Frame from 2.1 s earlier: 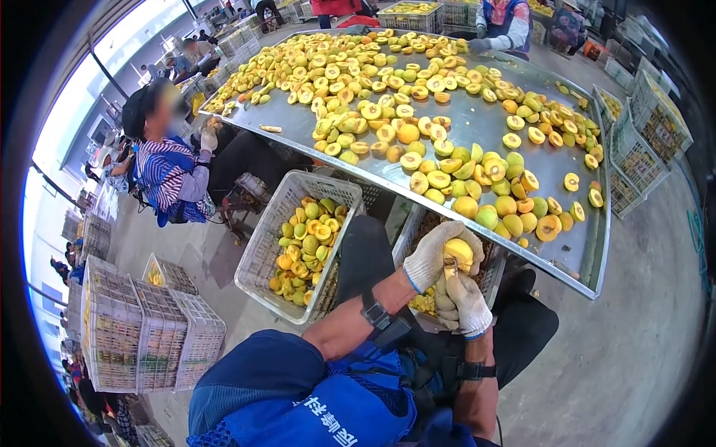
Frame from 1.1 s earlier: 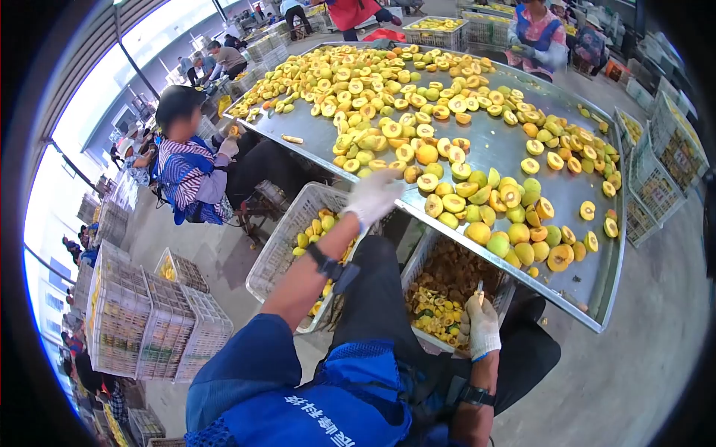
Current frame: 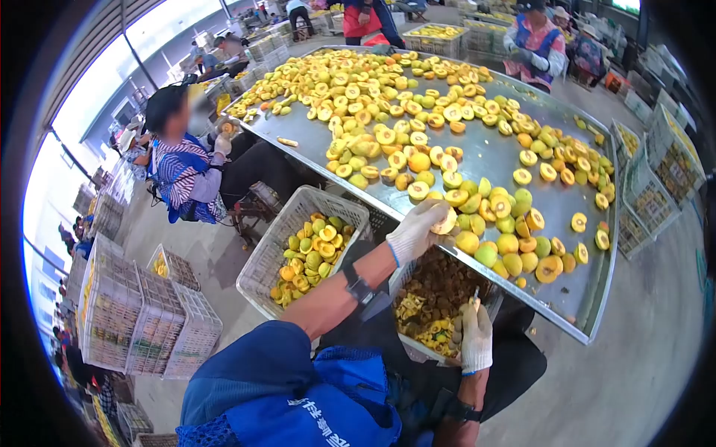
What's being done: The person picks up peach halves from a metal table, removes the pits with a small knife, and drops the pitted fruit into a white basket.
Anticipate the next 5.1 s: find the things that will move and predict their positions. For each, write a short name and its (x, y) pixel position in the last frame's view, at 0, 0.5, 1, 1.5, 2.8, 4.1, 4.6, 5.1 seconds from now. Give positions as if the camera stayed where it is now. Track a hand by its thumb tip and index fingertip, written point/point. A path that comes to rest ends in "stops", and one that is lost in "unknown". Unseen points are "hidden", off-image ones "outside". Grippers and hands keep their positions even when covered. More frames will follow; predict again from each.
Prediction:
small pitting knife: (475, 299) (467, 284) (466, 282) (461, 288) (461, 300) (458, 309) (456, 305) (469, 311)
pale yellow peach half: (443, 220) (459, 262) (461, 271) (459, 276) (469, 288) (453, 275) hidden hidden
left hand: (445, 212)/(450, 208) (455, 247)/(470, 246) (454, 250)/(470, 257) (457, 249)/(471, 264) (473, 261)/(479, 286) (454, 246)/(468, 269) (318, 207)/(316, 205) (501, 261)/(484, 249)
right hand: (471, 305)/(464, 312) (462, 296)/(465, 297) (458, 292)/(468, 286) (452, 297)/(464, 283) (449, 308)/(449, 306) (464, 307)/(451, 323) (454, 310)/(447, 321) (465, 315)/(457, 324)

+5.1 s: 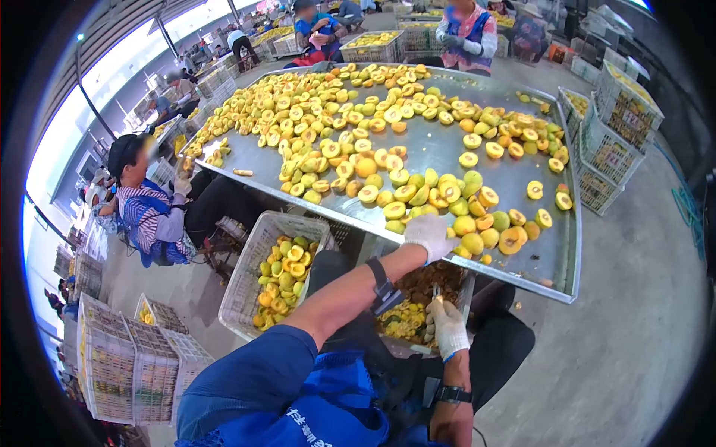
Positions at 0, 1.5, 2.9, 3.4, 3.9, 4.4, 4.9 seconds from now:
small pitting knife: (437, 296) (422, 287) (420, 281) (416, 285) (423, 295) (421, 298) (419, 304)
green-skinned peach half: hidden (411, 269) (411, 270) (408, 276) (422, 284) (423, 290) (415, 286)
left hand: (457, 241)/(439, 235) (399, 250)/(420, 242) (396, 238)/(425, 252) (393, 241)/(422, 262) (419, 247)/(437, 278) (430, 257)/(435, 284) (424, 250)/(428, 280)
right hand: (435, 301)/(429, 311) (416, 299)/(421, 302) (414, 289)/(411, 288) (411, 294)/(411, 292) (414, 304)/(411, 304) (418, 303)/(413, 321) (427, 304)/(416, 316)

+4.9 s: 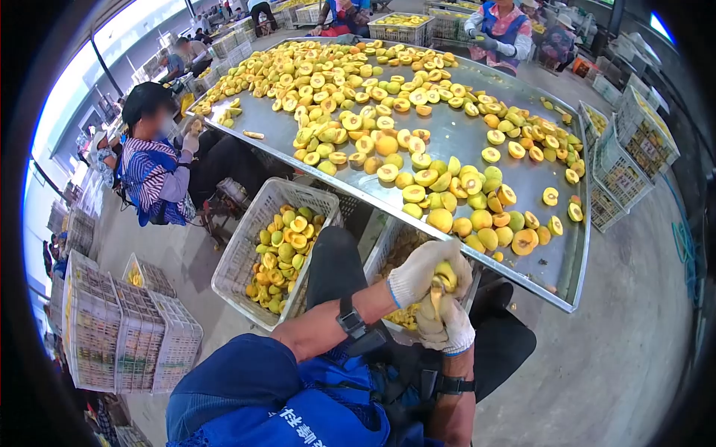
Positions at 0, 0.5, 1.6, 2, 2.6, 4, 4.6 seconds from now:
small pitting knife: (436, 294) (437, 278) (441, 286) (453, 274) (450, 259) (444, 267) (445, 272)
green-skinned peach half: (444, 276) (301, 187) hidden hidden hidden hidden hidden
large orange peach half: (440, 220) (440, 220) (447, 217) (437, 228) (436, 248) (445, 249) (454, 253)
left hand: (454, 240)/(454, 271) (299, 174)/(302, 175) (453, 224)/(444, 207) (435, 220)/(447, 212) (425, 228)/(442, 228) (440, 233)/(454, 235) (450, 236)/(460, 241)
right hand: (445, 295)/(432, 306) (442, 281)/(433, 299) (438, 287)/(433, 296) (452, 283)/(445, 283) (445, 269)/(448, 271) (434, 278)/(434, 278) (435, 278)/(432, 273)

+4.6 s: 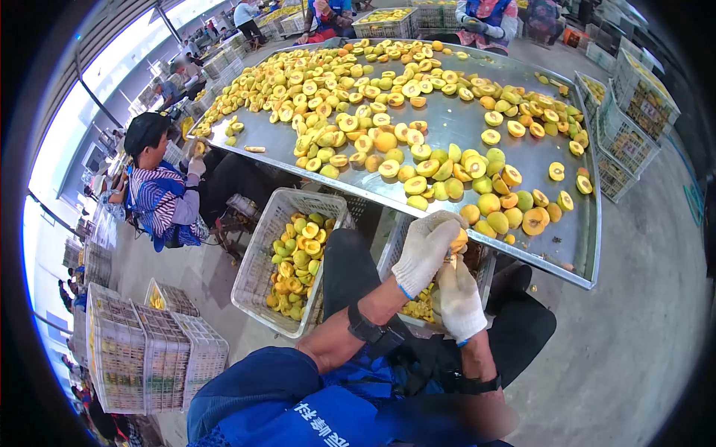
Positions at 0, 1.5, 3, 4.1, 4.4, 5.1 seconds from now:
small pitting knife: (453, 260) (446, 255) (444, 267) (432, 272) (429, 273) (441, 269)
large orange peach half: (458, 240) (453, 236) (448, 254) (433, 263) (430, 261) (444, 256)
left hand: (453, 224)/(464, 228) (448, 220)/(457, 222) (448, 240)/(455, 251) (429, 247)/(433, 260) (426, 245)/(432, 253) (438, 239)/(449, 247)
right hand: (443, 268)/(440, 264) (441, 261)/(442, 257) (440, 271)/(433, 282) (428, 280)/(433, 286) (426, 276)/(425, 282) (440, 271)/(436, 281)

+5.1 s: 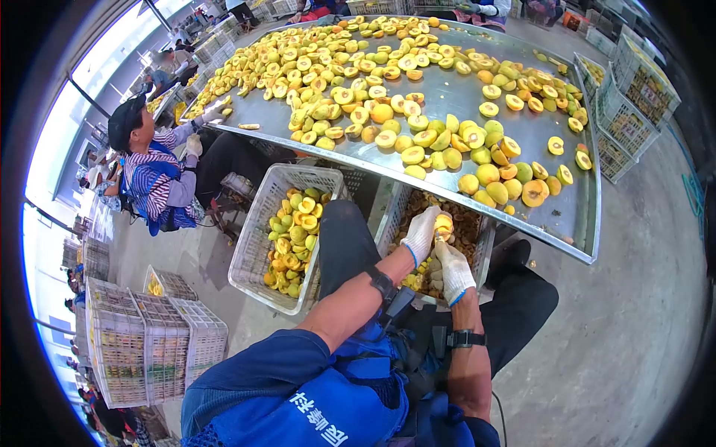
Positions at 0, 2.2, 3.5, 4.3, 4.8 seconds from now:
small pitting knife: (441, 239) (480, 233) (450, 237) (452, 245) (454, 245)
left hand: (437, 208)/(448, 217) (441, 223)/(448, 222) (443, 205)/(453, 210) (456, 223)/(458, 217) (458, 245)/(461, 219)
right hand: (440, 240)/(436, 251) (474, 241)/(468, 240) (446, 248)/(450, 249) (446, 252)/(444, 259) (452, 253)/(452, 258)

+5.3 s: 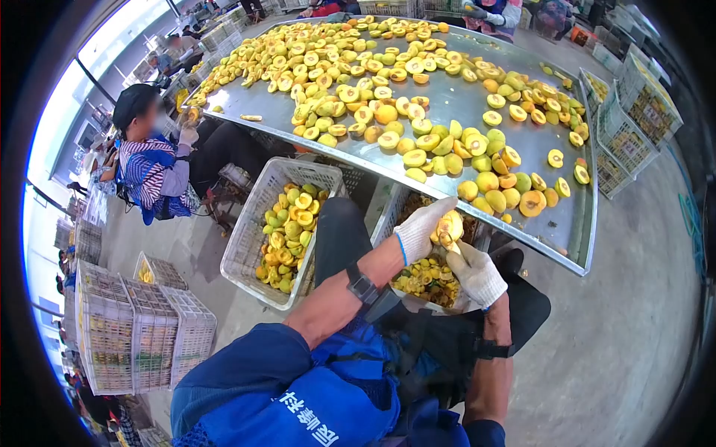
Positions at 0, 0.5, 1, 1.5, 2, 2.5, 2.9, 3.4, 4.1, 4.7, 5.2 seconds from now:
small pitting knife: (452, 246) (461, 237) (458, 239) (473, 243) (477, 248) (479, 248) (485, 248) (478, 241) (473, 254) (472, 247) (487, 256)
large orange peach half: (447, 228) (445, 216) (446, 223) (456, 227) (454, 239) (460, 238) (438, 231) (410, 208) (280, 257) hidden hidden
left hand: (455, 202)/(460, 208) (430, 193)/(451, 197) (429, 201)/(449, 203) (443, 216)/(455, 203) (453, 232)/(461, 220) (455, 226)/(462, 228) (431, 214)/(449, 218) (395, 178)/(422, 189) (275, 244)/(277, 246) (267, 217)/(266, 218) (418, 137)/(418, 142)
right hand: (450, 255)/(451, 255) (454, 244)/(446, 249) (458, 247)/(444, 256) (457, 248)/(459, 240) (457, 247)/(463, 238) (455, 247)/(462, 238) (460, 249)/(466, 244) (468, 244)/(464, 242) (464, 257)/(462, 253) (463, 254)/(462, 250) (473, 257)/(473, 261)

